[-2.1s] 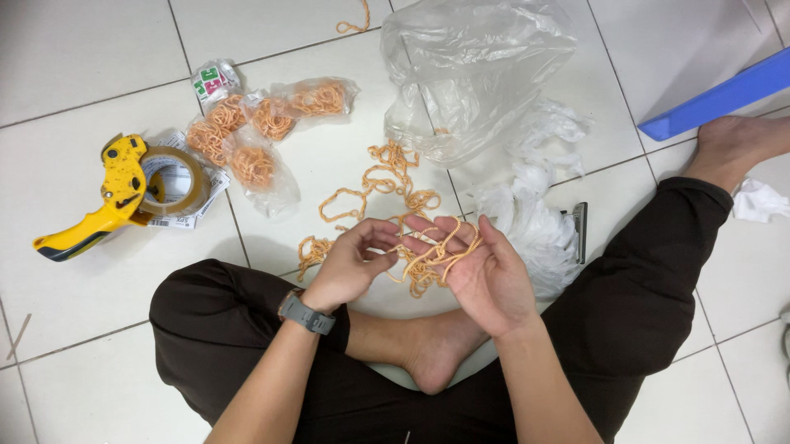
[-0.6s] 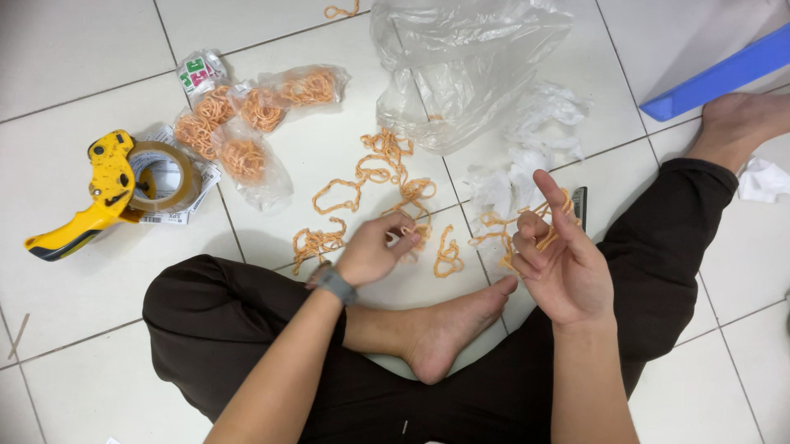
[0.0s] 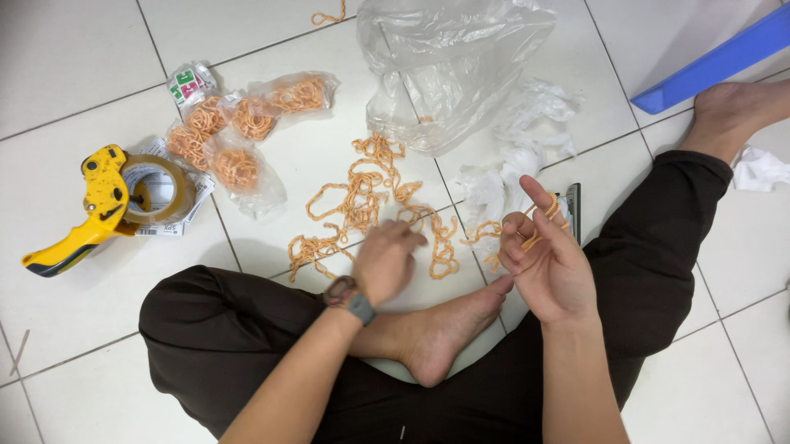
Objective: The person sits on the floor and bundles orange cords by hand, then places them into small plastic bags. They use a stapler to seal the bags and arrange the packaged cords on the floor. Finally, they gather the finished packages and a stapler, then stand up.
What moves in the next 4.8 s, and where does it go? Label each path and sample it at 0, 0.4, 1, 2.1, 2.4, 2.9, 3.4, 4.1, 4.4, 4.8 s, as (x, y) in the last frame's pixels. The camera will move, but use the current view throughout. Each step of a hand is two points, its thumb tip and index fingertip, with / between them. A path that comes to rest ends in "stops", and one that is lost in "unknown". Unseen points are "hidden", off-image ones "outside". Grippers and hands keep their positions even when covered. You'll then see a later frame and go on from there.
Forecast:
bundle of orange cords: (525, 228) (529, 232) (461, 234) (485, 227) (485, 227) (486, 228) (493, 238) (508, 261) (508, 259) (511, 247)
single orange cord: (442, 247) (435, 246) (425, 246) hidden hidden hidden hidden hidden hidden hidden
left hand: (403, 257)/(420, 244) (426, 263)/(426, 259) (411, 234)/(416, 231) (390, 233)/(404, 231) (397, 235)/(413, 234) (402, 237)/(416, 236) (415, 233)/(429, 231) (437, 229)/(448, 223) (473, 256)/(471, 226) (471, 256)/(476, 247)
right hand: (543, 213)/(522, 183) (518, 223)/(498, 201) (446, 244)/(433, 232) (556, 192)/(507, 174) (556, 193)/(508, 176) (558, 195)/(509, 177) (566, 195)/(526, 175) (561, 194)/(563, 192) (552, 200)/(552, 195) (557, 205)/(557, 196)

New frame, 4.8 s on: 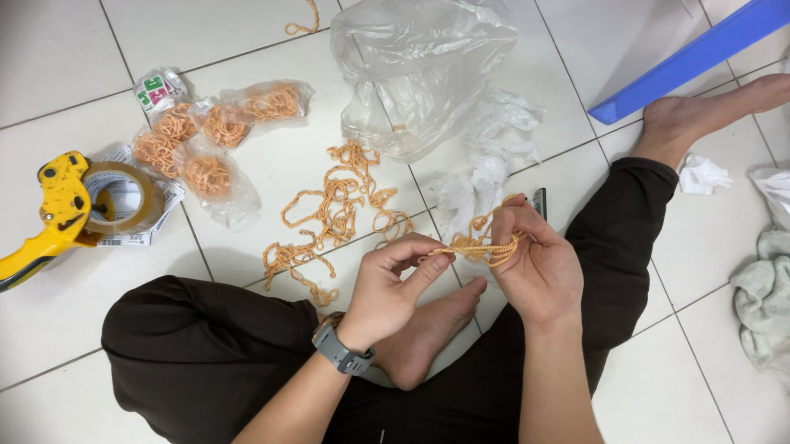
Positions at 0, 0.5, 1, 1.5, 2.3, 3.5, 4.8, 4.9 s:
bundle of orange cords: (484, 249) (476, 249) (567, 253) (479, 268) (485, 268) (476, 269) (459, 277) (464, 279)
loose tangle of orange cords: (341, 196) (341, 196) (341, 196) (348, 198) (362, 215) (380, 254) stops
left hand: (446, 258)/(451, 250) (428, 235)/(440, 232) (411, 322)/(414, 308) (330, 204)/(322, 200) (340, 236)/(341, 220) (387, 208)/(393, 190) (355, 203)/(353, 197) (358, 195)/(354, 191)
right hand: (525, 208)/(525, 200) (520, 213)/(520, 207) (647, 220)/(617, 196) (506, 248)/(485, 230) (506, 248)/(487, 231) (492, 250)/(473, 236) (465, 265)/(445, 252) (469, 266)/(450, 254)

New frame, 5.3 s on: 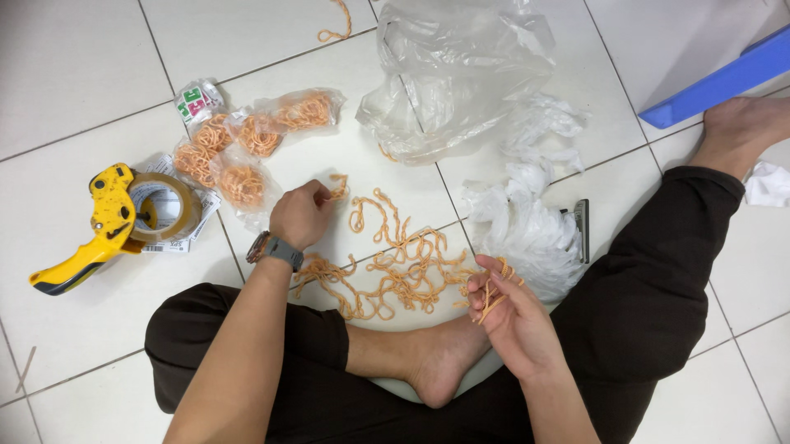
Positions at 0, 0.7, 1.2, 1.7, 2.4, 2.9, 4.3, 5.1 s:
bundle of orange cords: (491, 291) (492, 289) (488, 293) (490, 290) (475, 301) (493, 291) (523, 269) (489, 277)
single orange cord: (337, 187) (336, 197) (330, 218) (327, 216) (459, 329) hidden hidden hidden
left hand: (328, 200)/(328, 194) (345, 229)/(330, 217) (310, 211)/(308, 208) (303, 219)/(299, 207) (455, 306)/(461, 305) (352, 266)/(359, 290) (390, 317)/(394, 292) (376, 316)/(382, 295)
right hand: (496, 276)/(476, 262) (497, 274)/(477, 259) (492, 277)/(472, 262) (495, 276)/(474, 262) (454, 316)/(448, 291) (574, 269)/(568, 292) (708, 264)/(611, 186) (703, 296)/(573, 193)

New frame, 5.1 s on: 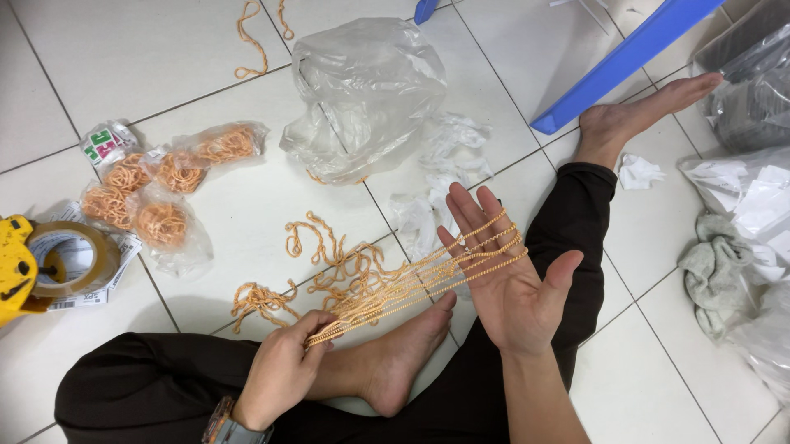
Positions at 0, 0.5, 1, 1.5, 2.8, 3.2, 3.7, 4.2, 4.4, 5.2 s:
bundle of orange cords: (426, 277) (504, 283) (541, 274) (515, 274) (501, 277) (500, 278) (497, 278) (495, 279) (499, 279) (492, 282)
loose tangle of orange cords: (346, 265) (346, 265) (346, 265) (336, 280) (327, 248) (322, 241) (314, 232) stops
left hand: (327, 339)/(331, 317) (366, 342)/(366, 333) (302, 282)/(302, 277) (312, 267)/(315, 260) (330, 276)/(333, 251) (294, 202)/(305, 204) (320, 243)/(317, 234) (358, 254)/(361, 254) (302, 263)/(297, 263) (218, 240)/(225, 235)
right hand: (587, 258)/(481, 191) (669, 216)/(632, 230) (556, 266)/(522, 233) (536, 270)/(504, 242) (511, 275)/(484, 249) (507, 277)/(478, 251) (497, 278)/(472, 254) (495, 279)/(470, 255) (497, 281)/(473, 255) (490, 282)/(466, 260)

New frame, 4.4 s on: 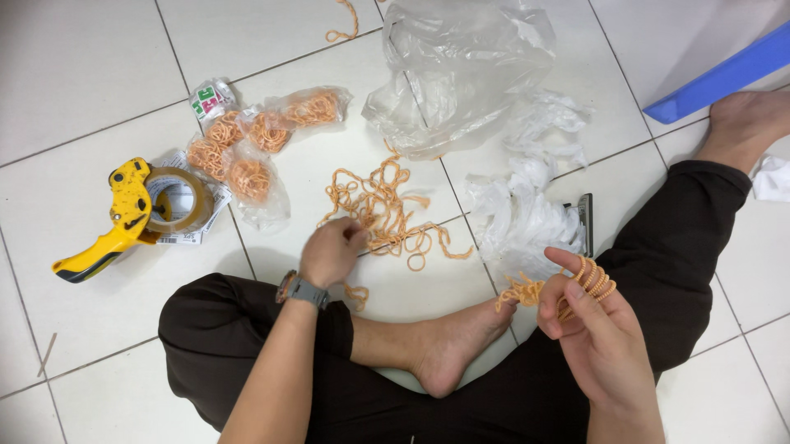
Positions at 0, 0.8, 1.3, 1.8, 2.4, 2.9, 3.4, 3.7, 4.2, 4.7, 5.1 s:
bundle of orange cords: (575, 284) (566, 286) (567, 285) (566, 285) (490, 342) (404, 275) (368, 264) (387, 260) (393, 271) (402, 253) (384, 268)
small clear plastic bag: hidden hidden hidden hidden hidden hidden hidden (493, 229) (503, 241) (443, 275) (442, 273)
single orange cord: hidden (315, 202) (312, 235) (321, 231) stops
left hand: (366, 232)/(361, 232) (294, 201)/(300, 197) (285, 266)/(274, 248) (340, 270)/(340, 262) (454, 362)/(461, 364) (383, 227)/(403, 263) (394, 262)/(393, 253) (421, 252)/(418, 249) (425, 267)/(427, 259) (427, 235)/(426, 240) (409, 255)/(401, 250)
right hand: (573, 286)/(548, 253) (564, 285)/(538, 257) (565, 282)/(538, 255) (565, 282)/(535, 256) (628, 361)/(579, 382) (473, 293)/(462, 309) (476, 211)/(487, 177) (507, 208)/(502, 205) (534, 221)/(522, 218) (451, 282)/(443, 265) (481, 271)/(481, 237)

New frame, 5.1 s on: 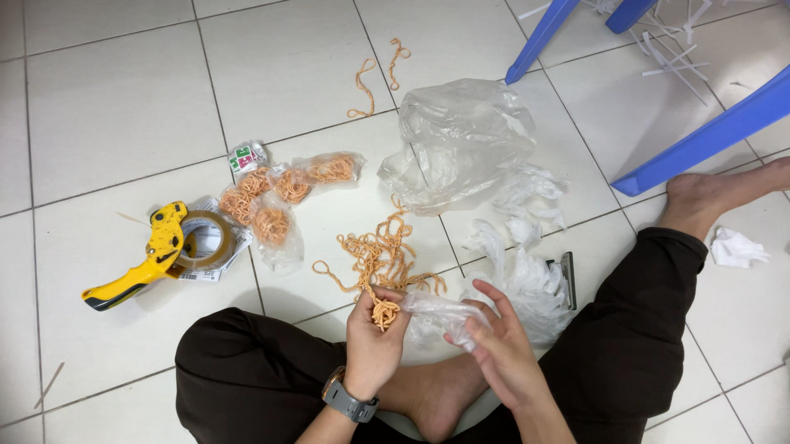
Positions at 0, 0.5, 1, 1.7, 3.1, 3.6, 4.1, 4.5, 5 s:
bundle of orange cords: (384, 313) (354, 300) (387, 315) (374, 292) hidden (387, 325) (402, 314) (394, 338) (401, 376)
small clear plastic bag: (438, 321) (428, 318) (424, 320) (421, 323) (428, 316) (406, 325) (398, 326) (411, 341) (399, 356)
left hand: (407, 302)/(400, 297) (379, 291)/(386, 301) (414, 309)/(417, 314) (397, 283)/(398, 290) (400, 338)/(405, 328) (399, 328)/(396, 305) (383, 320)/(383, 295) (372, 318)/(386, 297) (361, 324)/(387, 289)
right hand: (474, 320)/(474, 289) (490, 315)/(493, 291) (423, 313)/(421, 306) (436, 317)/(437, 312) (412, 326)/(403, 315) (403, 338)/(393, 327) (407, 342)/(396, 330) (417, 376)/(423, 308) (402, 353)/(410, 346)

